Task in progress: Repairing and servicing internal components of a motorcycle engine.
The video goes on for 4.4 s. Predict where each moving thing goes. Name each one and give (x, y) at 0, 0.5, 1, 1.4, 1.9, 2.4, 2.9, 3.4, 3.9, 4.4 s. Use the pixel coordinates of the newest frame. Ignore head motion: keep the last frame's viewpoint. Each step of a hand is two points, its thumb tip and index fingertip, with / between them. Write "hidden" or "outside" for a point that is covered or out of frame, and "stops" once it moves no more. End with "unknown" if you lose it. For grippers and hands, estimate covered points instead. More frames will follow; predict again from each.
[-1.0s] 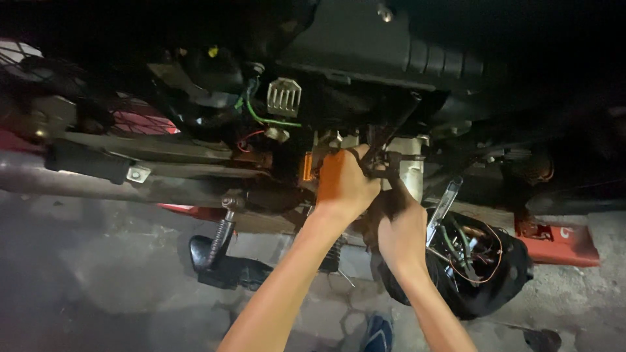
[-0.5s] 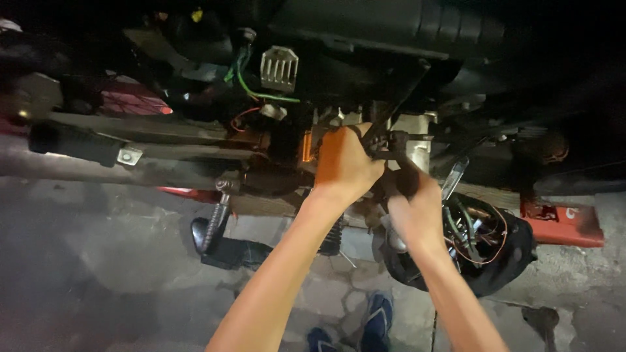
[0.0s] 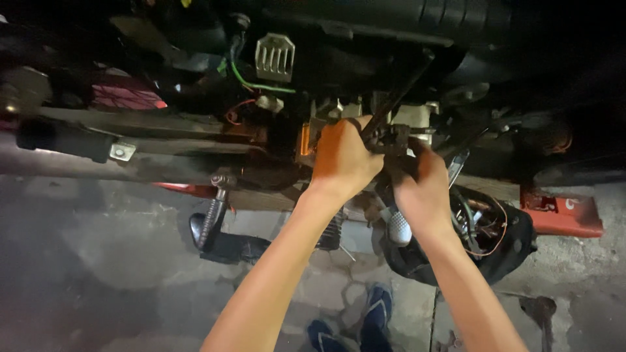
T-handle socket wrench: (375, 135) (375, 133) (368, 129) (363, 159) (355, 185) (368, 220) (391, 266) (390, 259) (385, 265) (385, 264)
left hand: (386, 144)/(380, 131) (382, 146)/(385, 118) (377, 150)/(370, 126) (369, 174)/(379, 144) (395, 188)/(390, 137) (400, 198)/(393, 199) (391, 181)/(378, 134) (390, 191)/(376, 179) (387, 272)/(405, 269) (414, 259)/(388, 238)
right hand: (394, 164)/(390, 141) (399, 170)/(397, 145) (410, 193)/(418, 152) (403, 161)/(427, 123) (411, 196)/(427, 172) (352, 304)/(352, 276) (387, 307)/(388, 286) (382, 298)/(387, 268) (390, 290)/(375, 276) (367, 316)/(373, 303)

